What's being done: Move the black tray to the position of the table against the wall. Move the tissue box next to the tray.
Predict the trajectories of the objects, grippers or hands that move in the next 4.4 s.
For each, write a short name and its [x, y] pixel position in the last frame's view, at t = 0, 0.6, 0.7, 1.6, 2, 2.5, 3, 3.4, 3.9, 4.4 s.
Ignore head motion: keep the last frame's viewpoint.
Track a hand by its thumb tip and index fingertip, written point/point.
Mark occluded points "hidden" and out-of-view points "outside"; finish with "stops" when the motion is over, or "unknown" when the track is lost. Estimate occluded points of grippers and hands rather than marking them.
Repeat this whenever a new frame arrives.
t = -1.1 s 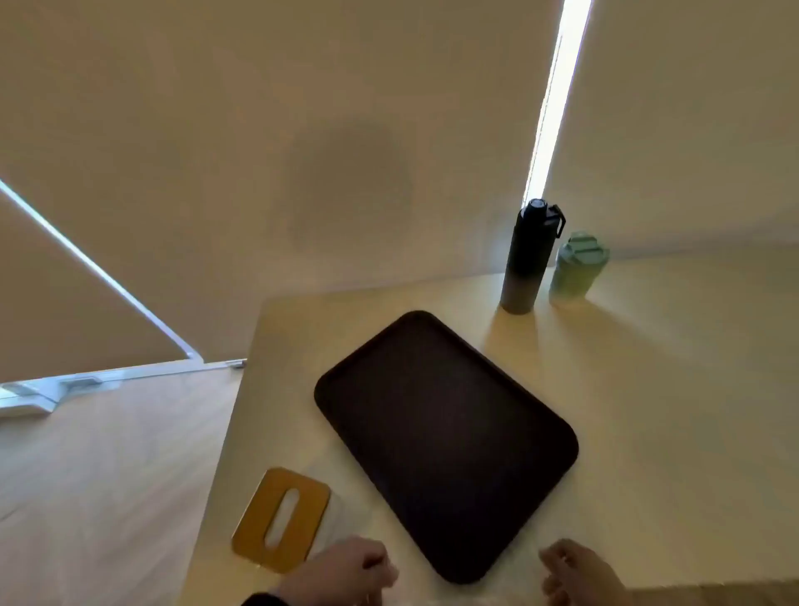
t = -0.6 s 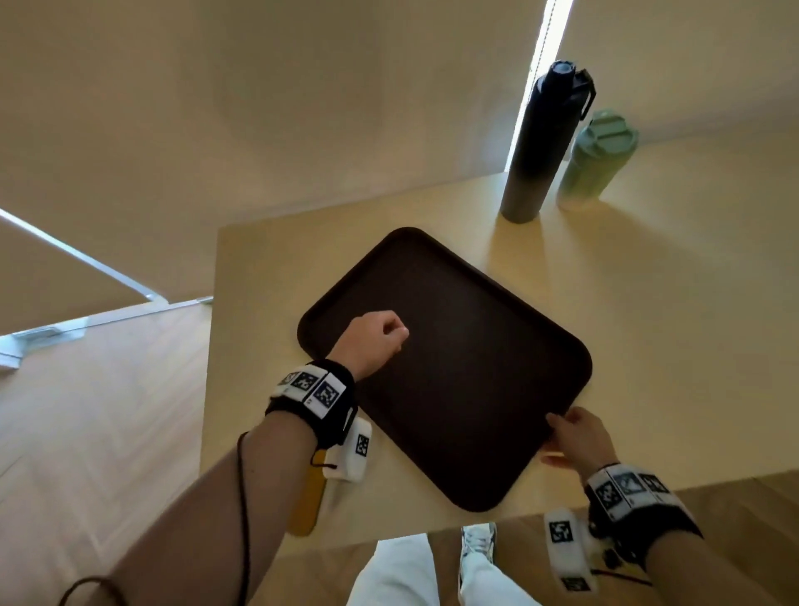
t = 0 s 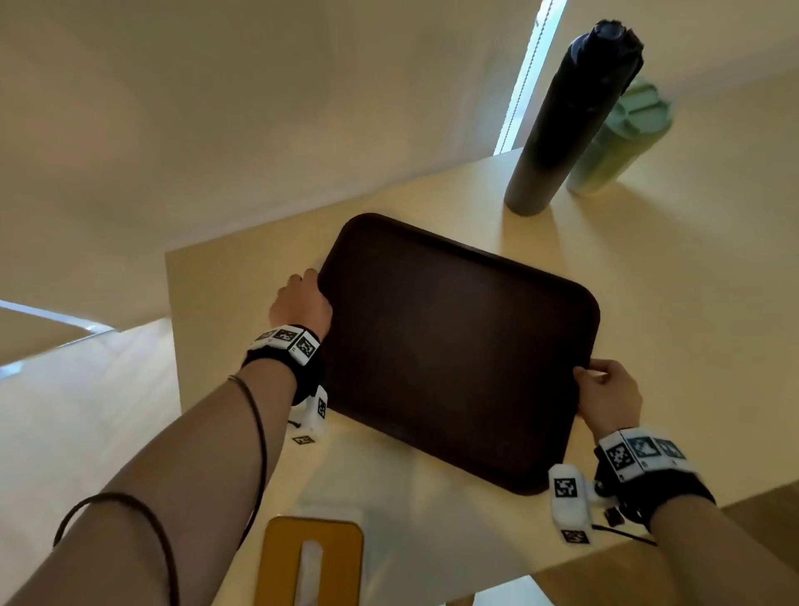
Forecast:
black rectangular tray: [452, 347] [394, 284] [387, 277] [387, 267] [387, 268] [394, 265] stops
tissue box with wooden lid: [310, 571] [310, 571] [310, 571] [310, 571] [310, 571] [310, 571] [310, 571] [313, 537] [215, 374] [199, 276]
left hand: [318, 294]/[313, 281] [261, 290]/[258, 286] [256, 290]/[257, 288] [263, 303]/[264, 302] [265, 302]/[263, 302] [250, 363]/[254, 374] [233, 566]/[245, 586] [242, 560]/[269, 568] [137, 368]/[170, 397] [134, 263]/[160, 295]
right hand: [577, 367]/[580, 366] [521, 270]/[520, 249] [514, 256]/[511, 236] [505, 224]/[499, 205] [504, 225]/[499, 205] [450, 273]/[445, 254] [348, 502]/[344, 483] [333, 518]/[333, 503] [226, 345]/[238, 354] [203, 243]/[214, 260]

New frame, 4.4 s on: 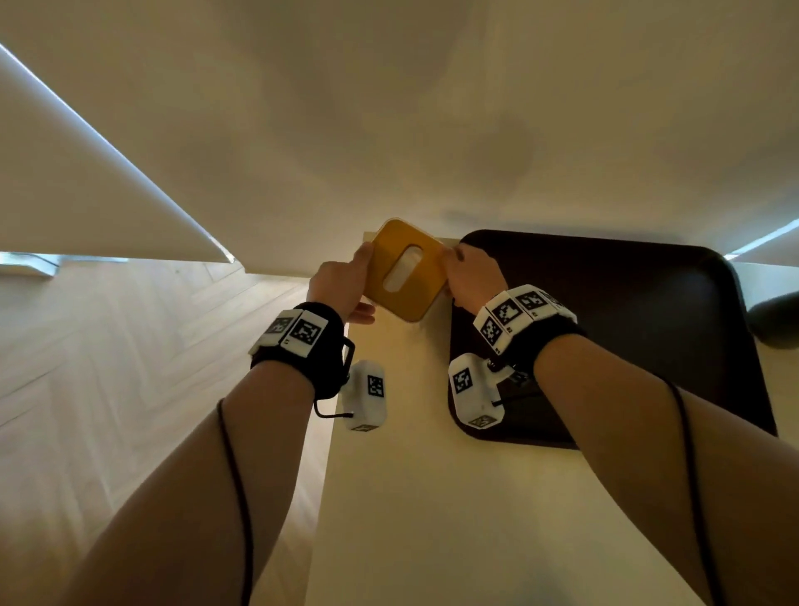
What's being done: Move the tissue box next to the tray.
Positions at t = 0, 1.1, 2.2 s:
tissue box with wooden lid: [403, 270] [399, 250] [395, 244]
left hand: [372, 240]/[367, 277] [359, 225]/[368, 228] [352, 237]/[355, 233]
right hand: [442, 245]/[436, 264] [433, 263]/[442, 254] [439, 239]/[436, 219]

